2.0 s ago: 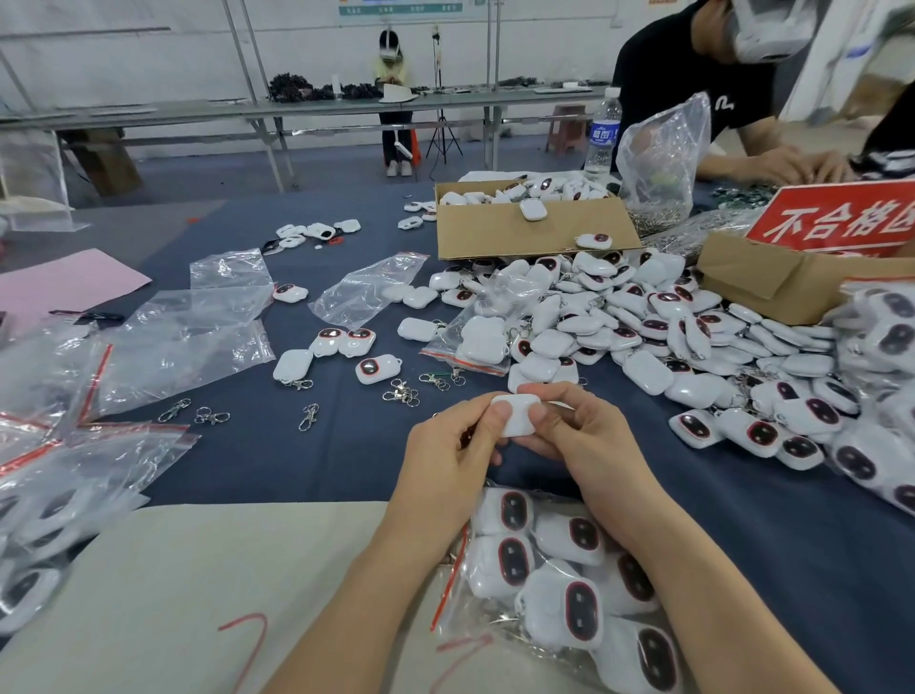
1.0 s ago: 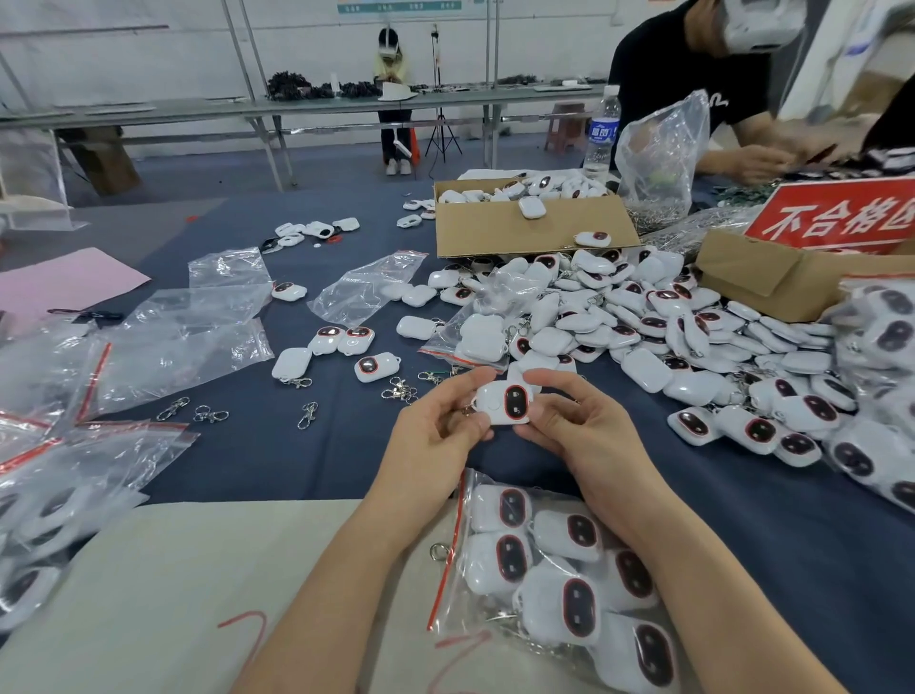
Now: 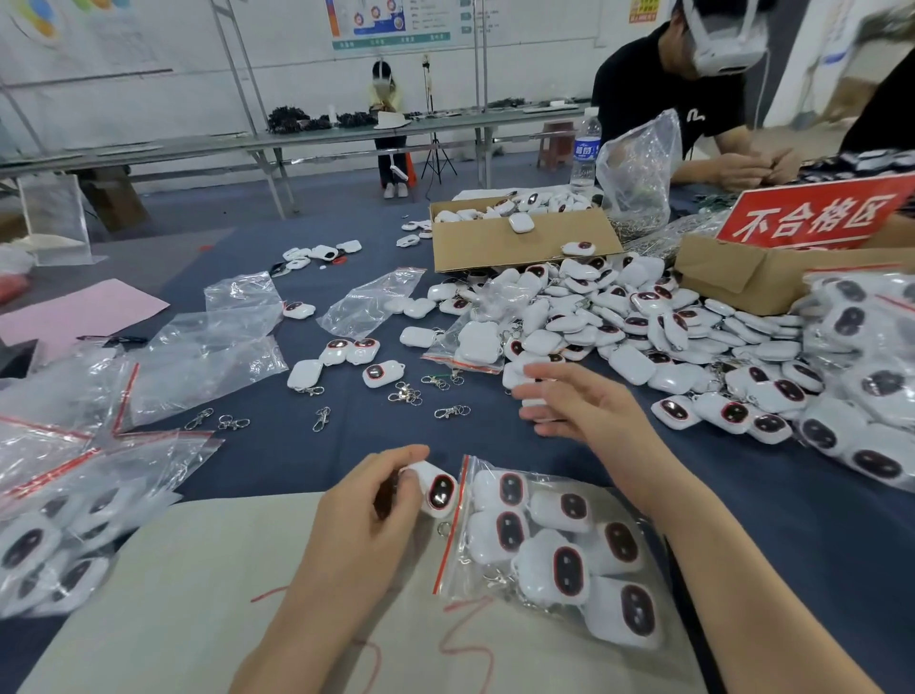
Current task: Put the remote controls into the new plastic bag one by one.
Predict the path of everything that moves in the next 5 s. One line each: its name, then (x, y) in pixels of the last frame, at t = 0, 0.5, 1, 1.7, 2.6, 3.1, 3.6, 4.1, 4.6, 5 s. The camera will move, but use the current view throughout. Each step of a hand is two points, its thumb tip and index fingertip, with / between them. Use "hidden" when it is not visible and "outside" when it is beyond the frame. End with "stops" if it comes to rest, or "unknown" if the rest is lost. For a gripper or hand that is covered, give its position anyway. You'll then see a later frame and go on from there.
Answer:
white key-fob remote control: (430, 489) (463, 489) (463, 488) (482, 546) (496, 577) stops
white key-fob remote control: (676, 412) (676, 412) (676, 412) (676, 412) hidden hidden (597, 364) (518, 374) (496, 399) (494, 407)
left hand: (409, 475)/(433, 457) (445, 487)/(445, 454) (445, 483)/(452, 466) (470, 506)/(492, 499) (425, 482)/(449, 461) (404, 438)/(429, 427) (442, 399)/(468, 389) (475, 374)/(503, 379) (485, 400)/(498, 374) (487, 401)/(499, 389)
right hand: (541, 385)/(522, 374) (491, 459)/(477, 440) (485, 469)/(471, 463) (489, 450)/(482, 456) (611, 398)/(611, 372) (630, 400)/(627, 362) (588, 366)/(587, 329) (521, 393)/(519, 384) (505, 401)/(496, 385) (502, 407)/(495, 397)

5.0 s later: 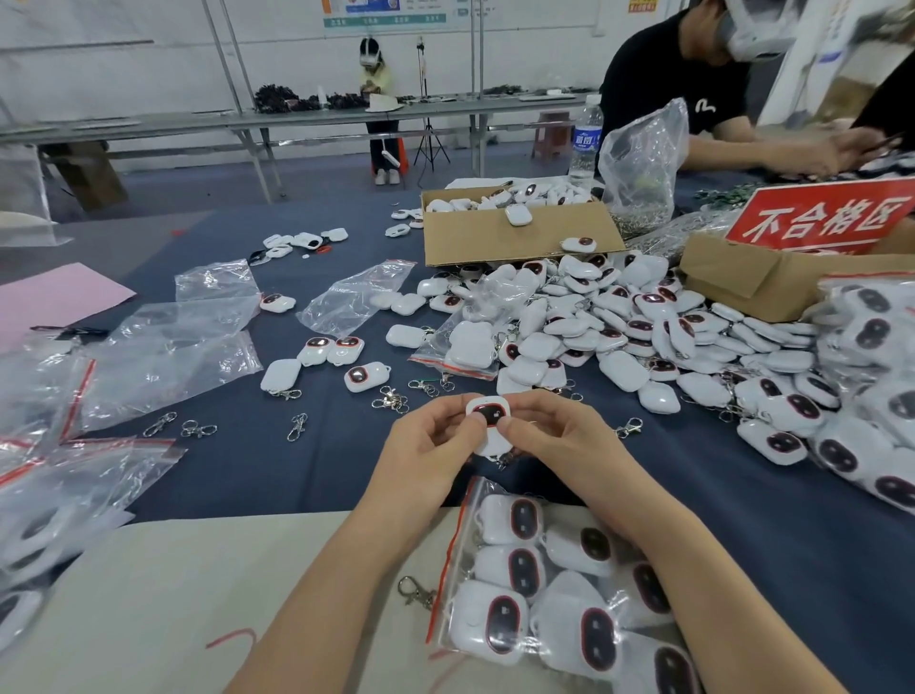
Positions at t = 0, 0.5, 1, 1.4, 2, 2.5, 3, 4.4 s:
white key-fob remote control: (489, 424) (498, 426) (497, 427) (496, 419) (533, 106) hidden hidden hidden
white key-fob remote control: (543, 419) (543, 419) (543, 419) (543, 419) (543, 419) (544, 415) (561, 404) (497, 408)
left hand: (481, 414)/(494, 401) (493, 423)/(503, 405) (494, 425)/(502, 408) (491, 422)/(502, 402) (477, 134)/(481, 128) (410, 385)/(424, 362) (474, 394)/(493, 388) (489, 397)/(506, 391)
right hand: (497, 422)/(490, 410) (505, 420)/(493, 409) (498, 427)/(494, 416) (504, 415)/(494, 399) (609, 366)/(592, 349) (526, 421)/(539, 377) (533, 402)/(570, 408) (502, 394)/(496, 381)

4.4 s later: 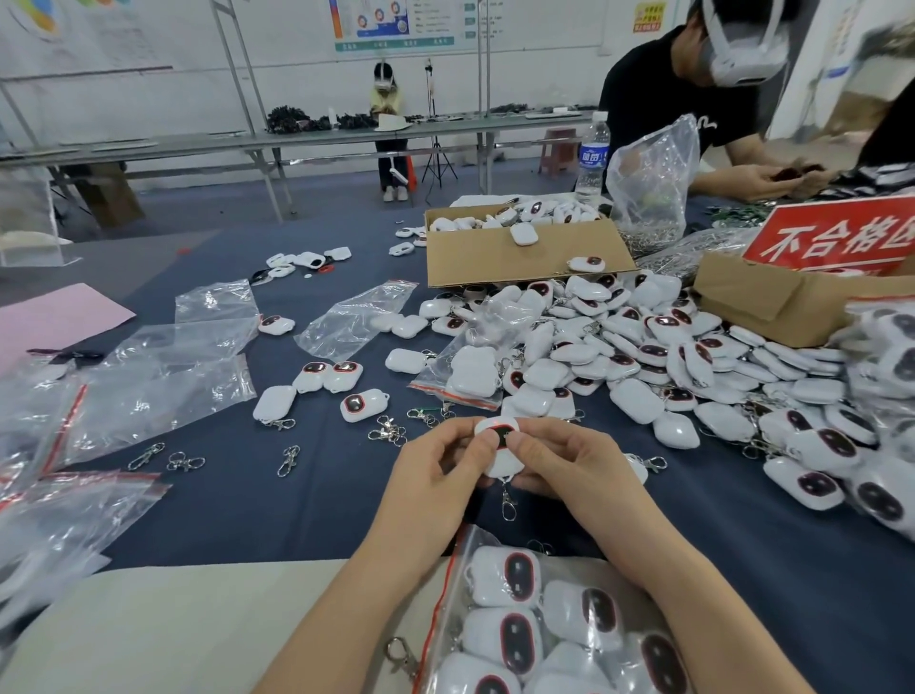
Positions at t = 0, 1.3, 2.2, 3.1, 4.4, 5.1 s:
clear zip bag with red seal: (550, 622) (550, 622) (550, 622) (567, 654) (559, 637) (559, 637)
white key-fob remote control: (499, 445) (499, 446) (500, 437) (433, 596) (547, 606) (547, 606)
white key-fob remote control: (632, 468) (632, 468) (632, 468) (632, 468) (613, 471) (525, 436)
left hand: (491, 432)/(509, 426) (509, 456)/(511, 433) (489, 430)/(520, 410) (409, 576)/(437, 575) (371, 492)/(400, 474) (514, 421)/(526, 420)
right hand: (505, 430)/(498, 417) (506, 449)/(495, 431) (521, 426)/(500, 423) (469, 526)/(450, 534) (560, 449)/(580, 396) (510, 370)/(484, 400)

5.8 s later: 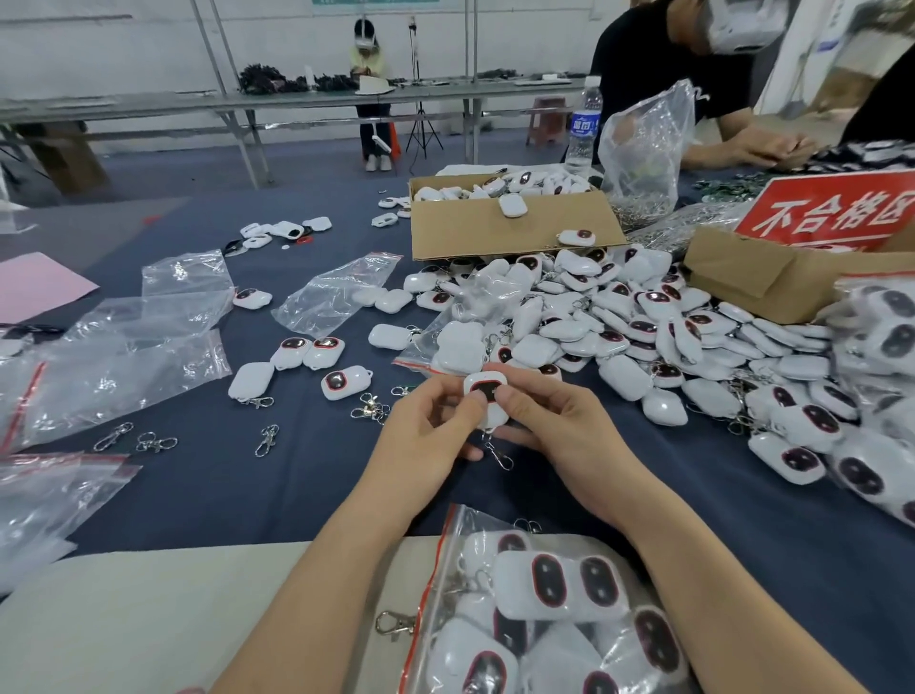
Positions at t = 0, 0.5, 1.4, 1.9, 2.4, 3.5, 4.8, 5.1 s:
clear zip bag with red seal: (543, 608) (543, 608) (543, 608) (543, 608) (543, 608) (543, 608) (551, 615) (563, 611)
white key-fob remote control: (533, 584) (533, 584) (533, 584) (533, 584) (533, 584) (533, 584) (530, 583) (578, 611)
white key-fob remote control: (486, 398) (488, 399) (485, 399) (486, 400) (487, 392) (499, 390) (437, 571) (493, 602)
left hand: (478, 393)/(492, 390) (480, 396)/(491, 391) (482, 404)/(492, 392) (483, 406)/(493, 390) (473, 391)/(487, 384) (510, 408)/(504, 361) (406, 551)/(419, 527) (452, 543)/(489, 555)
right hand: (497, 387)/(481, 367) (494, 391)/(476, 375) (489, 402)/(474, 380) (489, 403)/(473, 381) (489, 400)/(487, 376) (509, 372)/(500, 370) (449, 510)/(452, 519) (467, 507)/(479, 526)

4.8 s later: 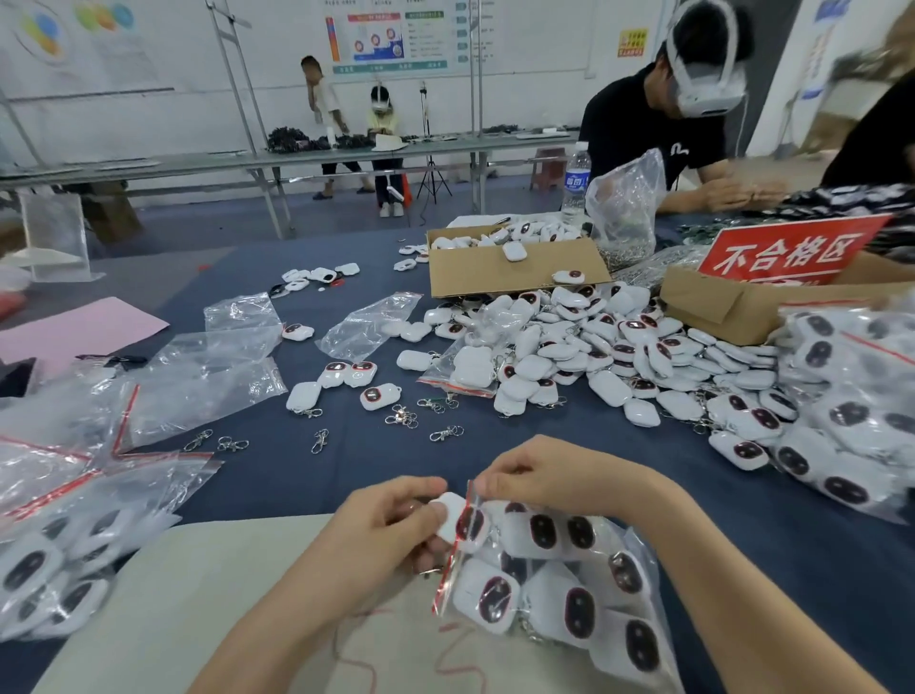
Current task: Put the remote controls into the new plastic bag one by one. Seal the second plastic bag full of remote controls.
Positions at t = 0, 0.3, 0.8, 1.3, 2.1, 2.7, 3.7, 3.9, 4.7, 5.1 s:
clear zip bag with red seal: (550, 580) (562, 576) (547, 458) (526, 487) (506, 508) (503, 517) (502, 527) (502, 528) stops
white key-fob remote control: (529, 532) (562, 543) hidden hidden hidden hidden hidden hidden hidden hidden
white key-fob remote control: (460, 521) (501, 536) hidden hidden hidden hidden hidden hidden hidden hidden
left hand: (436, 513)/(445, 496) (471, 503)/(498, 511) (445, 452)/(448, 412) (424, 370)/(450, 404) (447, 436)/(449, 424) (449, 432)/(464, 441) (462, 440)/(471, 443) (465, 440)/(476, 445) (474, 439)/(486, 451) (468, 442)/(486, 452)
right hand: (468, 480)/(470, 493) (481, 478)/(491, 493) (556, 359)/(543, 380) (593, 359)/(558, 384) (530, 413)/(513, 427) (525, 408)/(489, 430) (490, 429)/(481, 450) (488, 430)/(481, 457) (486, 442)/(472, 460) (485, 450)/(474, 457)

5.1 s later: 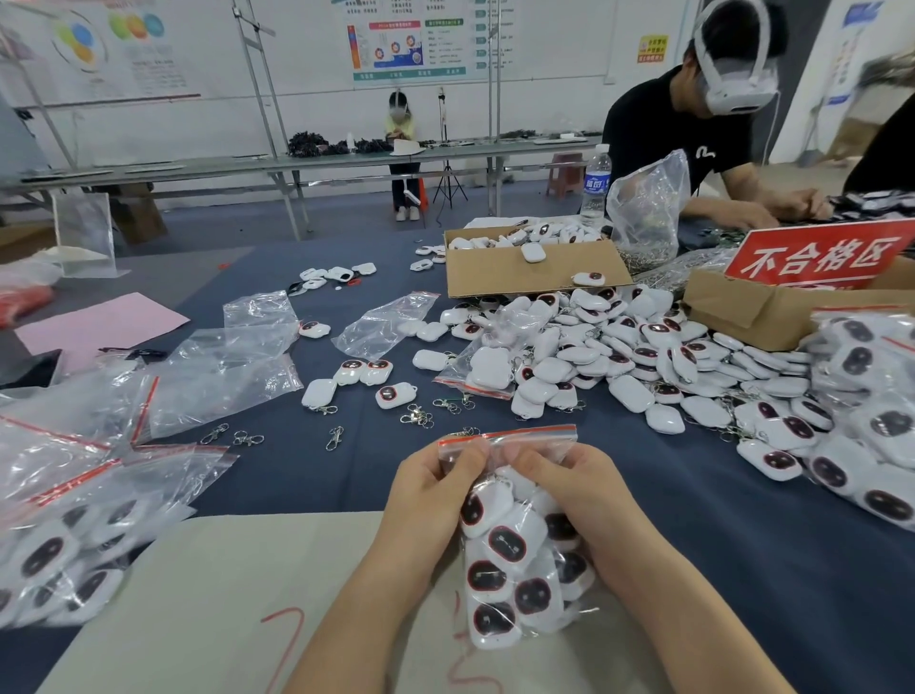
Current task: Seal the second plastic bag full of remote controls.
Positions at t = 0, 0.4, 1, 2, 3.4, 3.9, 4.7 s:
clear zip bag with red seal: (518, 538) (518, 539) (516, 542) (520, 555) (515, 561) (512, 569) (513, 575)
left hand: (485, 441)/(504, 452) (495, 442)/(507, 451) (497, 445)/(508, 451) (491, 460)/(499, 471) (488, 455)/(492, 472) (487, 455)/(493, 462) (506, 456)/(490, 475)

